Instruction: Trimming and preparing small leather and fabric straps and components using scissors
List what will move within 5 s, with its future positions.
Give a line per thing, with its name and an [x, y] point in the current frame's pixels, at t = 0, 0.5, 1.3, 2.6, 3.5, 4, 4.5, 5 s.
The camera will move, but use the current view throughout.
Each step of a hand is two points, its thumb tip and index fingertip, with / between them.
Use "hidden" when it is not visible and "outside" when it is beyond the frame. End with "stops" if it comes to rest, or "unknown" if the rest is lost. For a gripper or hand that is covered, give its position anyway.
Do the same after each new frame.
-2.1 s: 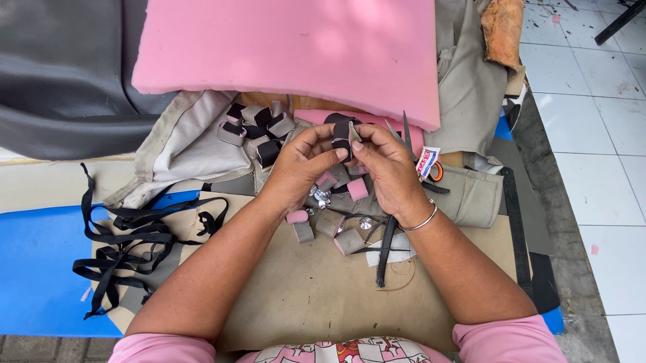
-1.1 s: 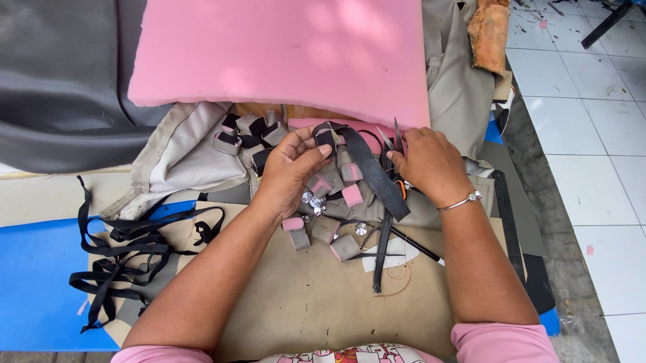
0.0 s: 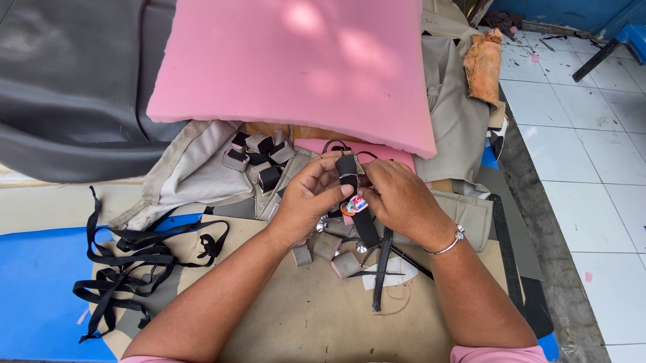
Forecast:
small foam block wrapped in black and grey fabric: [348, 168] [300, 134] [321, 147] [310, 140] [319, 153] [323, 160] [327, 163] [327, 163]
wide black leather strip: [364, 224] [356, 208] [334, 178] [357, 210] [364, 224] stops
scissors with black and orange handles: [355, 187] [329, 165] [334, 178] [368, 151] [348, 167] stops
small white glue tube: [356, 204] [380, 196] hidden [384, 218] stops
left hand: [353, 190]/[349, 162] [306, 148]/[300, 129] [332, 166]/[319, 142] [318, 153]/[309, 129] [321, 162]/[323, 141] [326, 172]/[327, 148] [330, 179]/[332, 153] [332, 179]/[335, 154]
right hand: [361, 188]/[365, 182] [384, 188]/[379, 175] [343, 184]/[341, 155] [360, 175]/[368, 144] [352, 190]/[349, 167] [346, 195]/[346, 170] [345, 192]/[346, 168] [347, 188]/[347, 168]

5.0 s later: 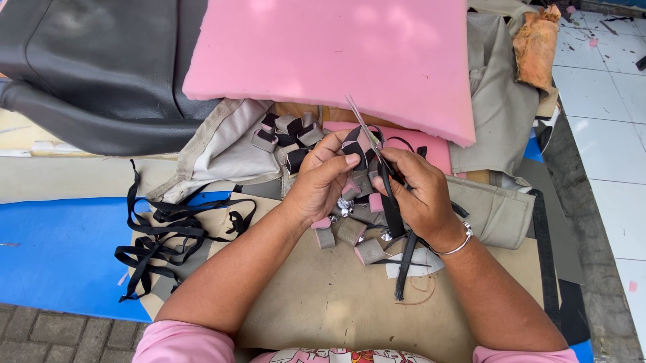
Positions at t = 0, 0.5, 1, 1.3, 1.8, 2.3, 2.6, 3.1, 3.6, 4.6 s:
small foam block wrapped in black and grey fabric: [356, 145] [356, 149] [345, 133] [352, 141] [371, 150] [377, 148] [370, 155] [372, 155] [368, 150] [329, 129]
wide black leather strip: [392, 214] [392, 215] [411, 214] stops
scissors with black and orange handles: [376, 149] [376, 151] [404, 148] [421, 172] hidden hidden hidden [414, 197] stops
left hand: [360, 162]/[364, 136] [359, 163]/[366, 136] [339, 135]/[341, 114] [349, 142]/[338, 126] [371, 158]/[356, 137] [345, 137]/[353, 122] [359, 147]/[367, 137] [367, 152]/[371, 139] [364, 156]/[362, 138] [330, 138]/[330, 115]
right hand: [376, 171]/[377, 151] [374, 174]/[376, 154] [413, 177]/[421, 148] [430, 195]/[429, 178] [380, 171]/[391, 126] [380, 163]/[389, 132] [379, 167]/[388, 126] [379, 164]/[380, 142] [394, 155]/[390, 134] [386, 157]/[387, 137]

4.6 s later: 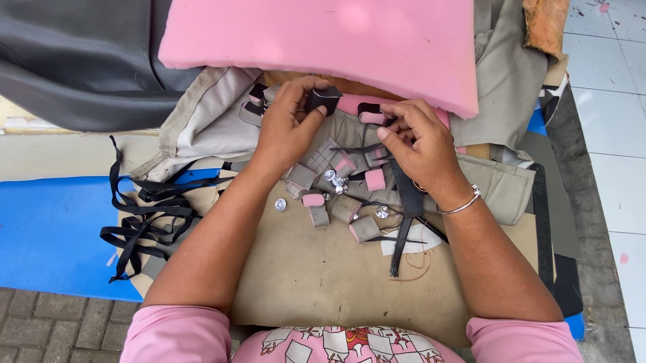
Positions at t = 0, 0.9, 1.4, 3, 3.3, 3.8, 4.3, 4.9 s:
small foam block wrapped in black and grey fabric: [323, 100] [275, 112] [275, 112] hidden hidden hidden hidden hidden
wide black leather strip: [407, 190] [407, 190] [398, 171] [333, 100] [343, 146] [347, 149] [359, 145] [327, 132]
black pen with white tip: [434, 231] [434, 231] [434, 231] [434, 231] [434, 231] [433, 246] [436, 254] [477, 233]
left hand: [323, 109]/[323, 83] [351, 166]/[351, 149] [351, 169]/[357, 160] [324, 62]/[314, 37] [335, 75]/[330, 48] [340, 98]/[338, 60] [334, 103]/[334, 63] [324, 102]/[325, 64]
right hand: [383, 129]/[384, 107] [393, 132]/[393, 123] [425, 190]/[429, 145] [428, 167]/[440, 142] [429, 165]/[439, 134] [467, 248]/[444, 233] [467, 261]/[464, 256] [489, 258]/[506, 237]

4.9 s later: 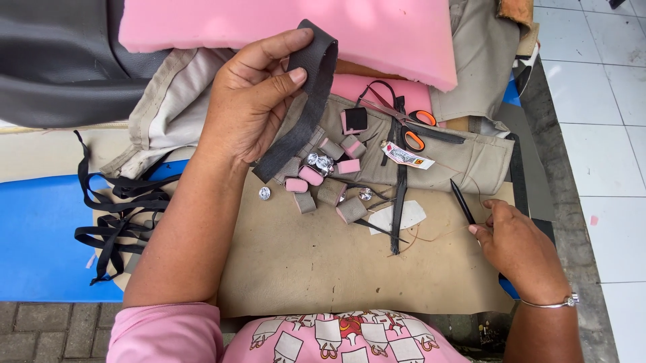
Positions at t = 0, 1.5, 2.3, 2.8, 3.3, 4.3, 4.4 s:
wide black leather strip: [318, 86] [323, 99] [325, 99] [323, 99] [323, 100] [319, 111] [315, 101]
needle with brown thread: [421, 232] [421, 232] [421, 232] [436, 218] [521, 176] [458, 101] [457, 101]
left hand: [305, 78]/[304, 37] [312, 91]/[314, 50] [315, 91]/[316, 51] [312, 90]/[313, 50] [313, 89]/[316, 50] [296, 84]/[298, 30] [288, 79]/[284, 18]
right hand: [475, 228]/[490, 207] [440, 180]/[422, 181] [432, 220]/[442, 201] [486, 187]/[498, 185] [568, 123]/[570, 127] [416, 141]/[421, 125] [407, 146]/[416, 124]

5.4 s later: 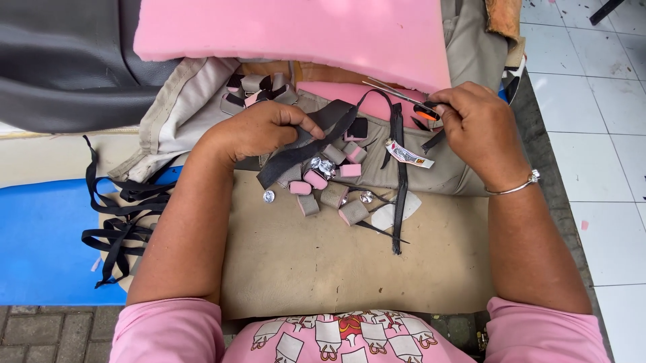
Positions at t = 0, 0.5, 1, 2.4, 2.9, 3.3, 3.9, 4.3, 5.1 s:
wide black leather strip: [321, 136] [333, 143] [329, 127] [325, 116] [335, 115] [336, 114] [342, 116] [345, 120] [349, 127]
scissors with black and orange handles: [412, 102] [344, 104] [341, 93] [366, 134] [366, 127] [364, 122] [370, 121] [371, 125] [375, 125]
left hand: [297, 136]/[321, 133] [349, 99]/[353, 109] [349, 107]/[352, 97] [333, 106]/[326, 88] [337, 102]/[333, 89] [340, 105]/[337, 93] [344, 109]/[340, 97] [347, 112]/[342, 100] [350, 118]/[349, 108]
right hand: [438, 105]/[431, 99] [382, 107]/[379, 89] [352, 127]/[358, 81] [375, 160]/[362, 146] [372, 154]/[359, 142] [372, 154]/[358, 141] [373, 156]/[360, 141] [371, 158]/[360, 146] [372, 161]/[363, 147]

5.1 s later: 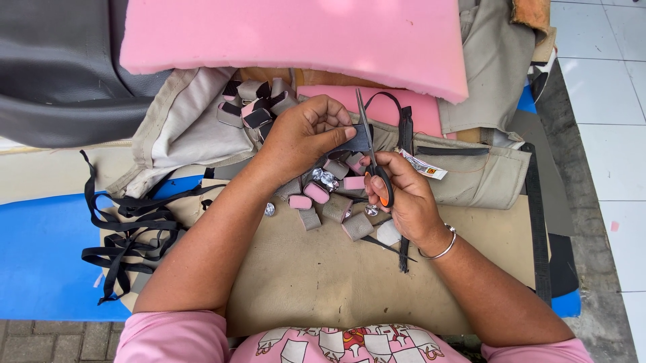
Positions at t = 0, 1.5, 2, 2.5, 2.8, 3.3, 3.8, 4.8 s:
wide black leather strip: [349, 141] [339, 152] [337, 145] [345, 147] [339, 149] [333, 125] [341, 140] [359, 163]
scissors with black and orange handles: [371, 153] [362, 168] [373, 157] [375, 158] [383, 150] [367, 162] [368, 160] [392, 143]
left hand: [350, 132]/[349, 121] [342, 148]/[317, 66] [344, 133]/[347, 137] [350, 138]/[351, 145] [344, 141]/[349, 133] [335, 116]/[338, 109] [346, 130]/[349, 125] [362, 160]/[361, 141]
right hand: [374, 178]/[365, 162] [369, 189]/[357, 174] [379, 180]/[369, 165] [382, 179]/[368, 166] [382, 175]/[374, 160] [373, 185]/[362, 169] [372, 186]/[364, 169] [383, 170]/[386, 143]

